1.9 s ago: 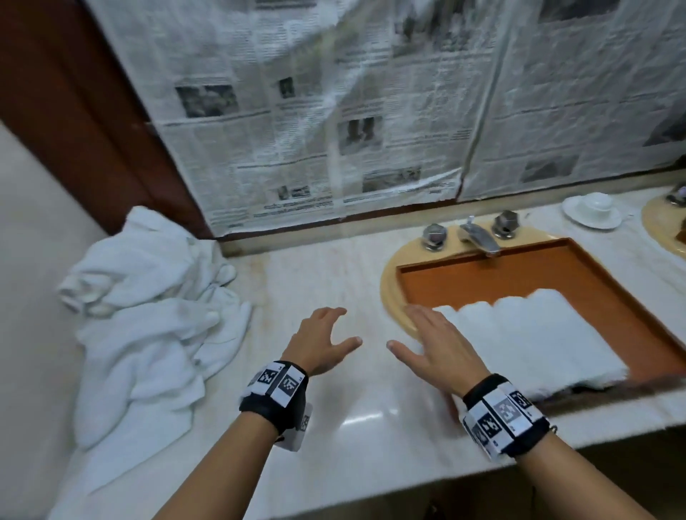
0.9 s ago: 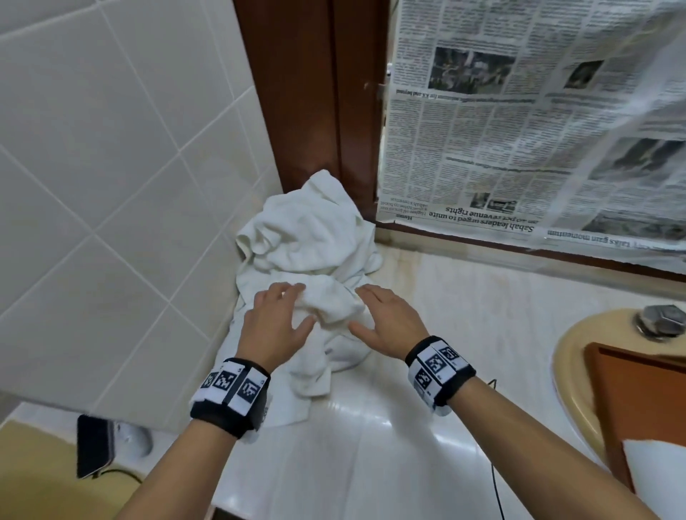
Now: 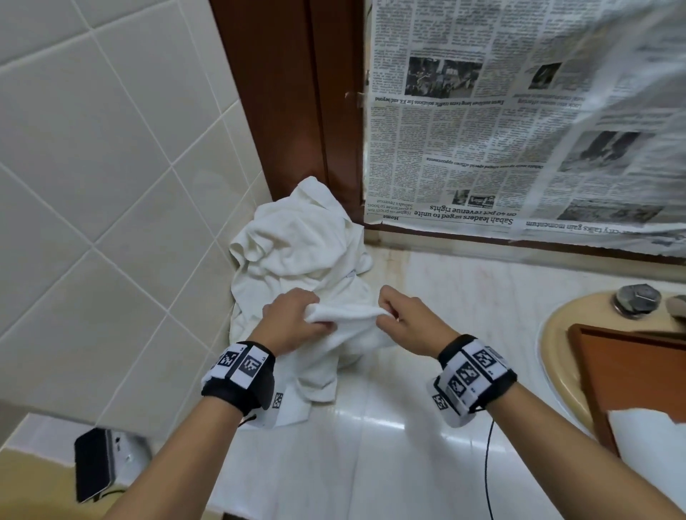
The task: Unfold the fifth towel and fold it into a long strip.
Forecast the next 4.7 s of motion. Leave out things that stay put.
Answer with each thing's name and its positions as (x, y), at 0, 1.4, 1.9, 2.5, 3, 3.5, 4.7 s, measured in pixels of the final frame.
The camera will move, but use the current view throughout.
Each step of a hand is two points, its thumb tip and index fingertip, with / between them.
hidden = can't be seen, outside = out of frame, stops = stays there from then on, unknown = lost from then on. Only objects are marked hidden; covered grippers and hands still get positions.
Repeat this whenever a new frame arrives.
white hand towel with small label: (322, 345) (458, 495) (433, 470) (428, 499) (427, 508) (460, 486) outside
left hand: (338, 328)/(316, 321) (477, 444)/(472, 430) (403, 400)/(378, 373) (376, 401)/(394, 395) (412, 421)/(406, 392) (389, 403)/(415, 391) (413, 422)/(421, 418)
right hand: (380, 319)/(391, 318) (546, 484)/(539, 455) (498, 443)/(489, 433) (462, 424)/(462, 429) (429, 420)/(433, 413) (542, 439)/(548, 437) (580, 470)/(570, 468)

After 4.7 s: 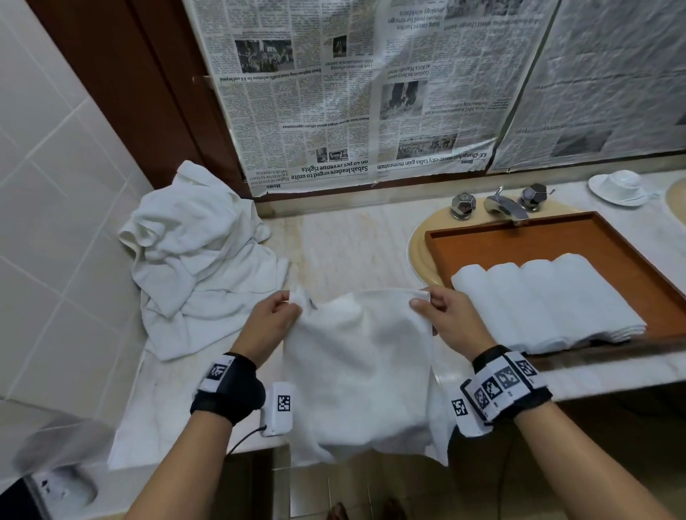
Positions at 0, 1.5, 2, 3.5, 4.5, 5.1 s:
white hand towel with small label: (364, 377) (349, 361) (348, 348) (353, 292) (350, 293) (352, 300)
left hand: (302, 310)/(310, 308) (246, 231)/(247, 241) (242, 242)/(235, 257) (302, 237)/(291, 234) (314, 250)/(305, 240) (325, 269)/(315, 257)
right hand: (414, 300)/(411, 303) (452, 229)/(453, 234) (442, 221)/(444, 226) (375, 230)/(381, 219) (366, 254)/(373, 238) (362, 269)/(366, 256)

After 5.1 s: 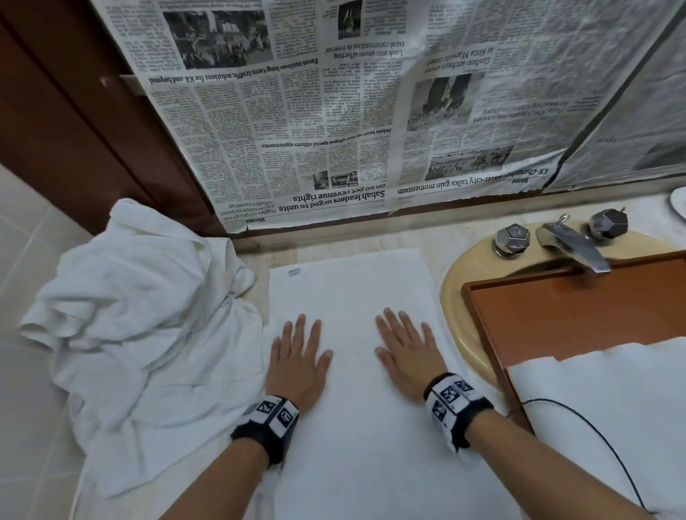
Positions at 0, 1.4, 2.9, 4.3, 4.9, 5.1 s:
white hand towel with small label: (367, 391) (382, 376) (320, 392) (324, 410) (331, 396) (326, 392)
left hand: (329, 352)/(315, 320) (422, 271)/(419, 270) (305, 267)/(302, 263) (286, 299)/(285, 295) (287, 292)/(288, 288) (288, 292)/(289, 285)
right hand: (380, 346)/(383, 317) (433, 350)/(445, 332) (320, 316)/(326, 318) (312, 374)/(321, 374) (313, 361)/(322, 360) (314, 355)/(324, 357)

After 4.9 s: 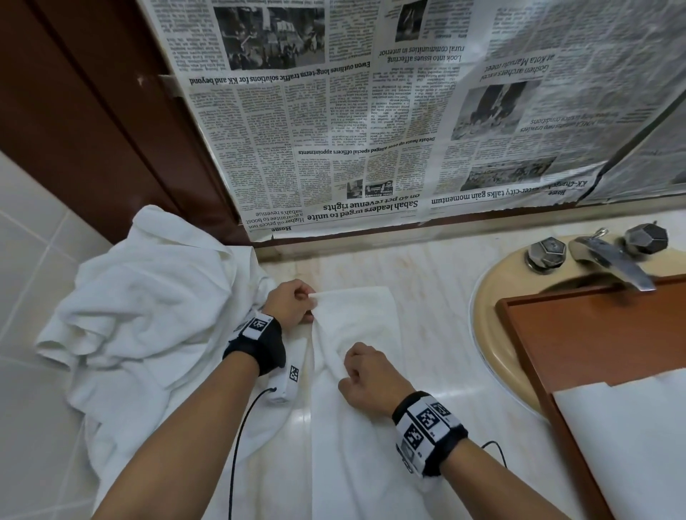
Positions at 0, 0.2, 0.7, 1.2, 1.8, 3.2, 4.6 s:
white hand towel with small label: (362, 418) (357, 414) (363, 403) (362, 396) (379, 376) (384, 429) (390, 423)
left hand: (311, 304)/(312, 300) (312, 305)/(314, 297) (338, 321)/(334, 295) (326, 322)/(322, 297) (335, 290)/(334, 268) (333, 343)/(332, 366) (366, 361)/(362, 331)
right hand: (344, 380)/(355, 381) (344, 374)/(356, 377) (360, 329)/(356, 301) (381, 314)/(380, 289) (398, 307)/(394, 281) (355, 395)/(352, 389) (379, 357)/(382, 324)

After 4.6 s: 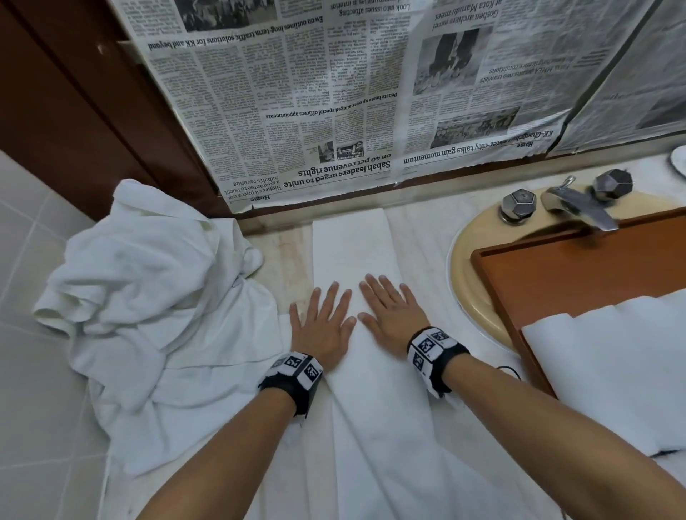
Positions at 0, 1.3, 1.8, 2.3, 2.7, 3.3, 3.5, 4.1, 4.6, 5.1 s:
white hand towel with small label: (375, 370) (386, 388) (395, 401) (391, 416) (398, 401) (390, 392) (385, 402) (391, 398) (384, 393) (388, 368)
left hand: (350, 316)/(345, 290) (365, 352)/(360, 319) (360, 361)/(354, 331) (364, 383)/(352, 325) (358, 369)/(346, 330) (356, 384)/(343, 334) (354, 381)/(338, 333) (343, 383)/(338, 338) (344, 327)/(339, 329) (352, 316)/(348, 310)
right hand: (362, 311)/(364, 283) (403, 353)/(399, 322) (409, 376)/(411, 339) (429, 430)/(416, 409) (412, 459)/(385, 420) (371, 441)/(370, 416) (402, 373)/(408, 360) (435, 356)/(439, 358) (385, 348)/(390, 331) (412, 317)/(415, 317)

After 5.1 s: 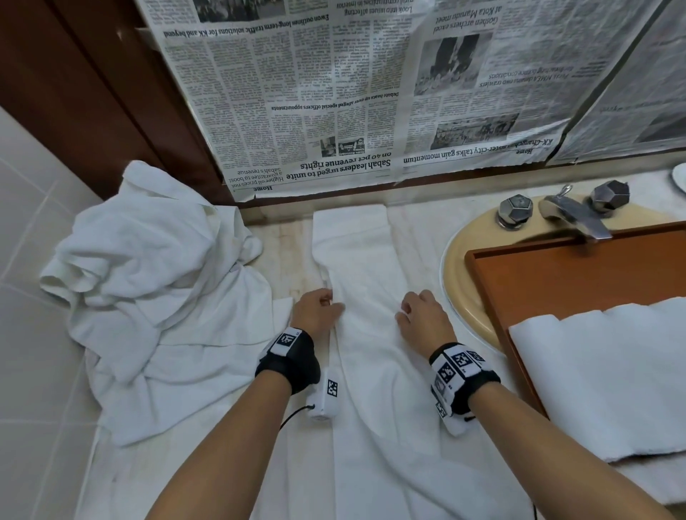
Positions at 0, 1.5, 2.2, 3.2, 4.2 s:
white hand towel with small label: (375, 359) (371, 348) (378, 361) (386, 361) (385, 399)
left hand: (344, 306)/(341, 301) (339, 288)/(333, 264) (345, 312)/(341, 286) (355, 333)/(345, 300) (334, 388)/(337, 395)
right hand: (402, 312)/(406, 312) (384, 280)/(388, 257) (396, 318)/(395, 291) (386, 398)/(398, 377) (351, 500)/(350, 483)

